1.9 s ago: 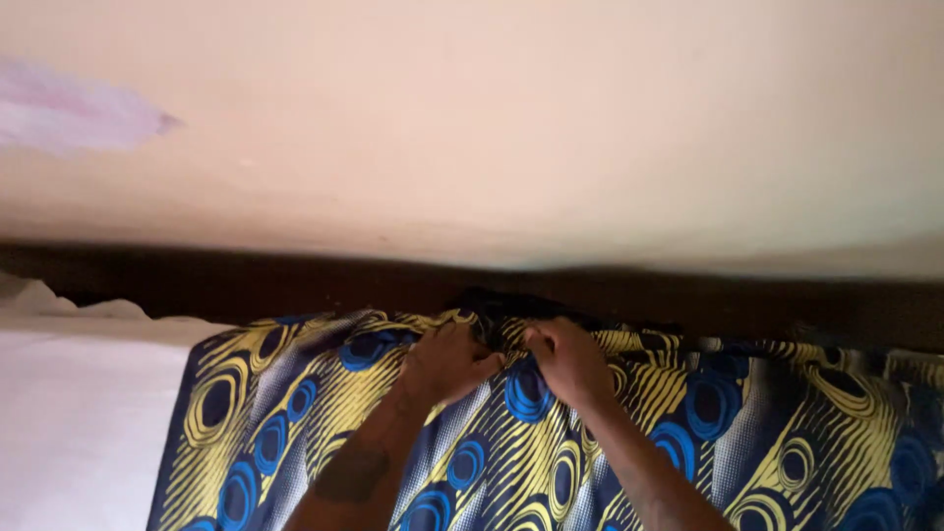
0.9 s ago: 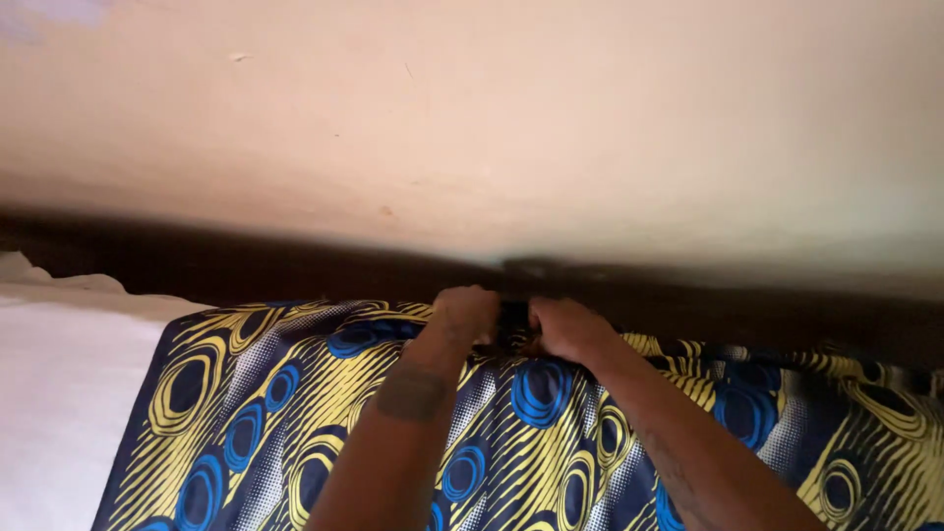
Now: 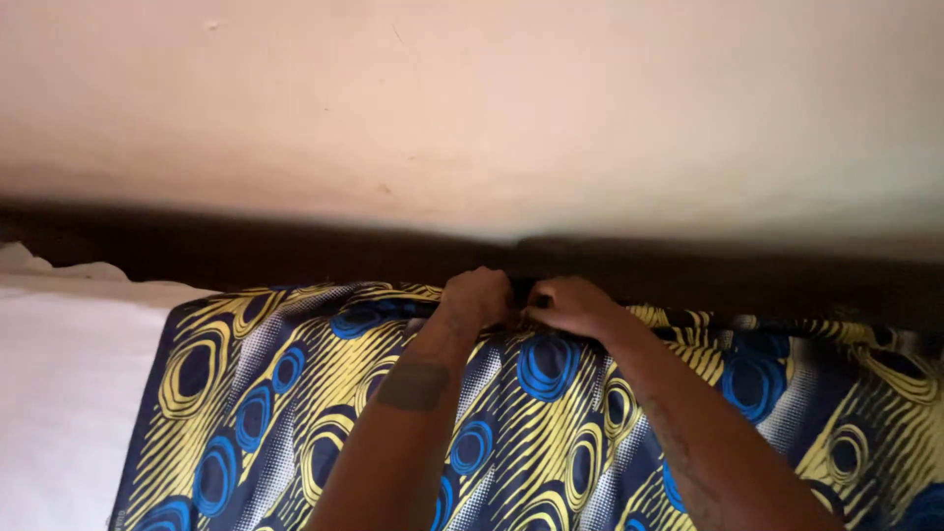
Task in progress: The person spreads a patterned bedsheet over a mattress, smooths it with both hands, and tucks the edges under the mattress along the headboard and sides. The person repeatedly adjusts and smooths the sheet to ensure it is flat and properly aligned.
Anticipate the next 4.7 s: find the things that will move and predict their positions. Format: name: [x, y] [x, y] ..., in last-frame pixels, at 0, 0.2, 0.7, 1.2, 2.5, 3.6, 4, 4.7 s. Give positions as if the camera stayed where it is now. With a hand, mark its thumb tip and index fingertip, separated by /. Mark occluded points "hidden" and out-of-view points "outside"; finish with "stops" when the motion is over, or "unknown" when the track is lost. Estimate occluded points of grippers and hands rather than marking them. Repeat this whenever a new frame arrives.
blue and yellow patterned bedsheet: [546, 428] [544, 430] [541, 429] [540, 430] [541, 428] [531, 444] stops
left hand: [495, 304]/[494, 309] [500, 306]/[499, 311] [500, 308]/[500, 314] [513, 307]/[508, 312] [529, 305]/[522, 312] [529, 304]/[526, 312] [538, 308]/[532, 314] [543, 308]/[535, 314]
right hand: [523, 309]/[527, 302] [530, 305]/[529, 303] [537, 294]/[545, 309] [557, 316]/[547, 316] [565, 312]/[564, 300] [554, 304]/[551, 302] [577, 323]/[580, 311] [580, 297]/[584, 313]

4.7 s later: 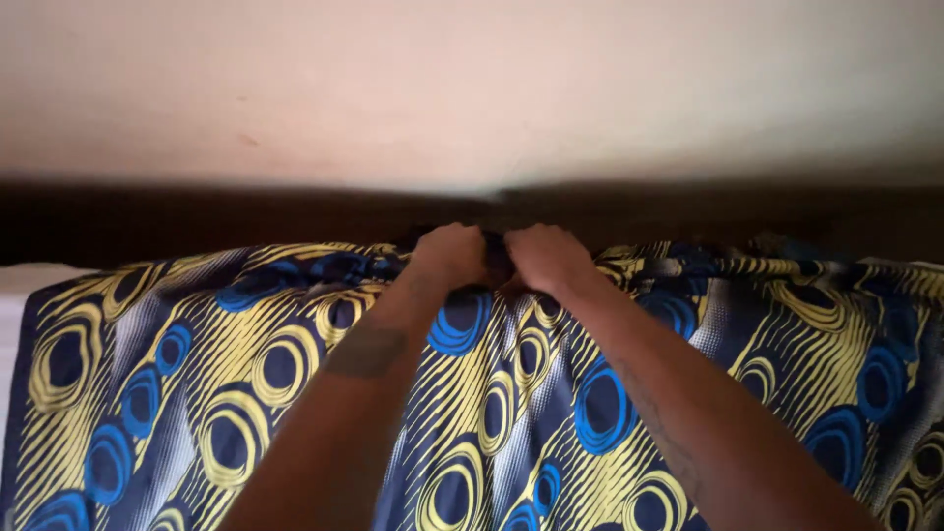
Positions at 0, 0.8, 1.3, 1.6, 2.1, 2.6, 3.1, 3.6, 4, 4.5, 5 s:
blue and yellow patterned bedsheet: [472, 398] [484, 410] [478, 389] [484, 384] [490, 387] [488, 394] [482, 394] [481, 392] [478, 401] [472, 403] [472, 405]
left hand: [478, 261]/[471, 267] [480, 258]/[477, 263] [504, 273]/[483, 271] [515, 272]/[499, 275] [527, 271]/[521, 276] [515, 271]/[514, 278] [523, 263]/[521, 266] [512, 257]/[511, 259] [515, 263]/[511, 270] [539, 262]/[535, 260] [568, 261]/[562, 261]
right hand: [515, 247]/[521, 263] [560, 271]/[544, 266] [542, 266]/[541, 263] [547, 275]/[543, 263] [544, 271]/[546, 259] [539, 245]/[550, 255] [545, 251]/[546, 254] [590, 272]/[583, 272] [574, 277]/[575, 258] [575, 246]/[568, 246] [608, 266]/[605, 259]

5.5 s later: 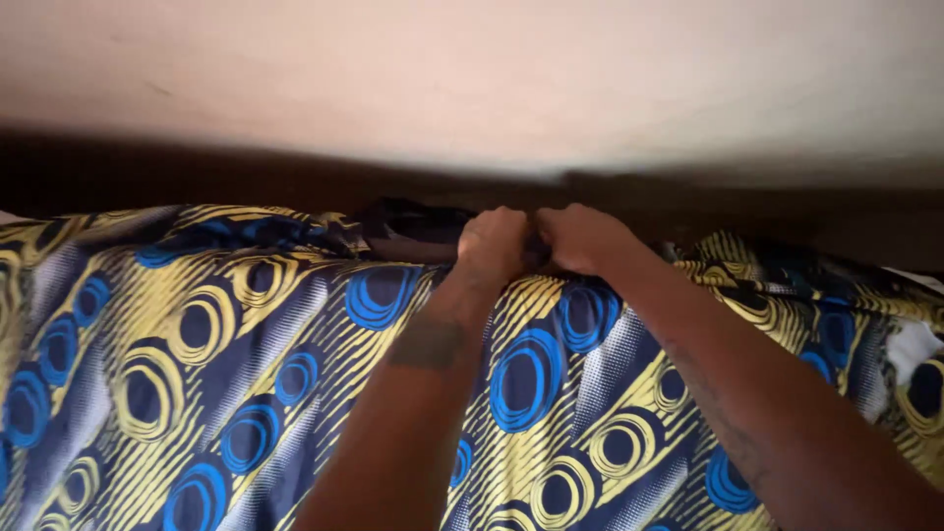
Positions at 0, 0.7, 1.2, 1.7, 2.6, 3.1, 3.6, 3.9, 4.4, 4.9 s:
blue and yellow patterned bedsheet: [420, 383] [438, 386] [438, 389] [440, 385] [444, 392] [446, 396] [432, 381] [431, 380] [446, 402] [468, 400]
left hand: [507, 243]/[512, 246] [517, 249]/[517, 251] [523, 238]/[523, 243] [533, 245]/[535, 236] [559, 246]/[564, 242] [565, 253]/[567, 248] [569, 250]/[569, 244] [570, 252]/[570, 244] [565, 246]/[565, 246] [563, 236]/[569, 233]
right hand: [553, 244]/[550, 241] [547, 260]/[557, 247] [584, 256]/[587, 256] [583, 237]/[581, 220] [608, 265]/[604, 266] [603, 257]/[603, 249] [609, 234]/[604, 217] [618, 231]/[611, 223] [611, 248]/[609, 233] [642, 251]/[640, 255]

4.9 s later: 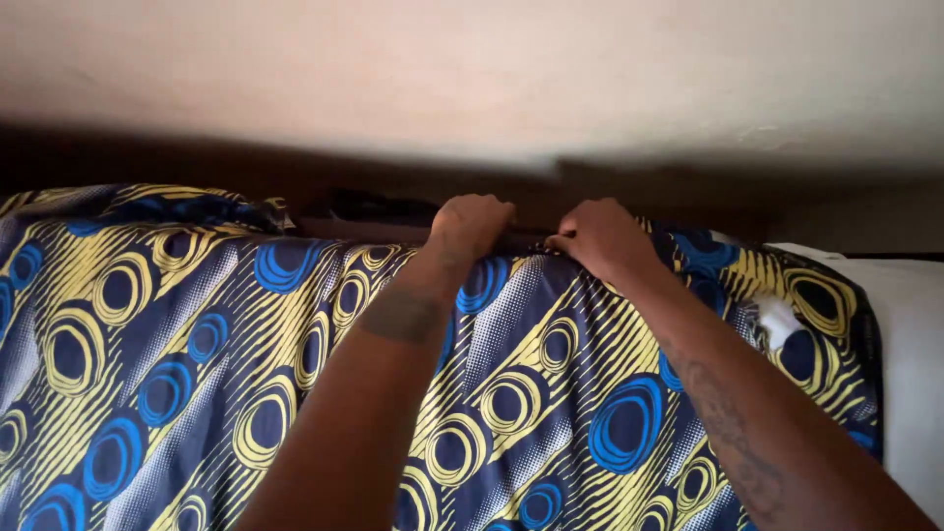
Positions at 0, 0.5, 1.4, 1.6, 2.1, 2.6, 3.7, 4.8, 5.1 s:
blue and yellow patterned bedsheet: [391, 376] [395, 370] [407, 372] [408, 372] [408, 372] [407, 372] [406, 377] [422, 393] [436, 388]
left hand: [487, 224]/[497, 222] [514, 225]/[511, 221] [542, 246]/[548, 241] [537, 224]/[543, 229] [533, 240]/[543, 234] [572, 244]/[564, 231] [551, 233]/[557, 230] [557, 240]/[556, 248] [557, 234]/[556, 242]
right hand: [555, 236]/[556, 240] [550, 233]/[551, 230] [583, 247]/[578, 246] [576, 242]/[578, 230] [574, 220]/[570, 218] [617, 256]/[617, 251] [610, 249]/[623, 257] [591, 243]/[610, 233] [630, 253]/[634, 242]

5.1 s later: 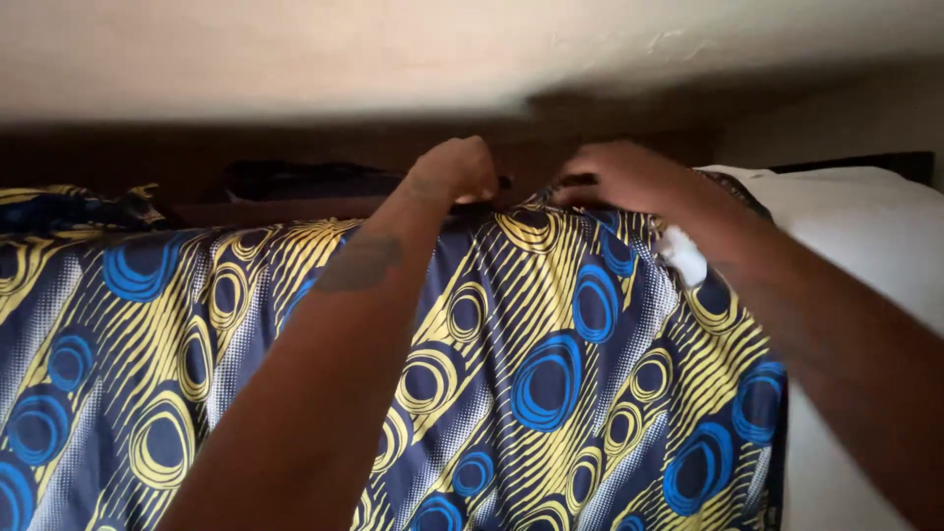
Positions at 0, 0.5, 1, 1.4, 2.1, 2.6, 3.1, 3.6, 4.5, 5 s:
blue and yellow patterned bedsheet: [369, 369] [359, 371] [365, 366] [367, 368] [373, 364] [364, 367] [370, 363] [381, 368] [364, 400] [355, 392]
left hand: [481, 185]/[481, 194] [523, 182]/[526, 184] [509, 180]/[510, 188] [506, 180]/[506, 188] [507, 188]/[507, 195] [517, 191]/[514, 197] [535, 191]/[541, 182] [561, 184]/[564, 179] [586, 196]/[570, 196] [474, 206]/[451, 232]
right hand: [555, 197]/[562, 184] [586, 186]/[596, 155] [619, 188]/[624, 182] [625, 201]/[636, 195] [616, 177]/[629, 190] [593, 176]/[596, 174] [686, 183]/[715, 195] [687, 195]/[686, 185] [711, 220]/[740, 181] [615, 179]/[647, 200]

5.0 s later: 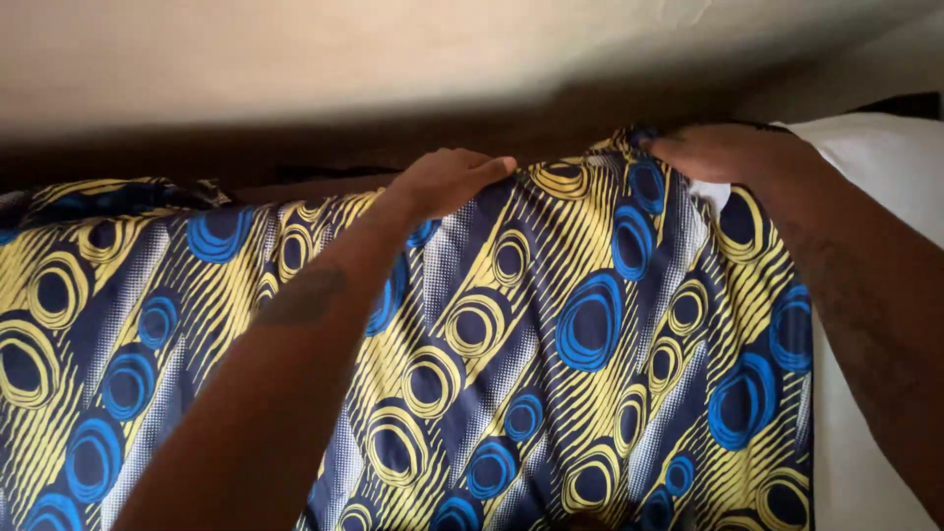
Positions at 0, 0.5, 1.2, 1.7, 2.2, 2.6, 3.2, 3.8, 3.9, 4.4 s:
blue and yellow patterned bedsheet: [406, 354] [410, 350] [426, 339] [434, 331] [433, 327] [432, 340] [439, 337] [413, 355] [410, 359] [393, 375]
left hand: [513, 161]/[490, 197] [529, 144]/[517, 142] [657, 156]/[627, 168] [629, 150]/[613, 159] [620, 158]/[609, 167] [628, 160]/[607, 161] [677, 158]/[621, 160] [506, 131]/[487, 159] [457, 143]/[438, 171] [374, 186]/[376, 158]
right hand: [637, 140]/[668, 163] [624, 142]/[666, 159] [637, 143]/[652, 164] [629, 133]/[648, 164] [673, 137]/[695, 167] [639, 143]/[679, 168] [670, 144]/[681, 147] [637, 153]/[676, 142] [654, 151]/[680, 156] [611, 155]/[596, 92]

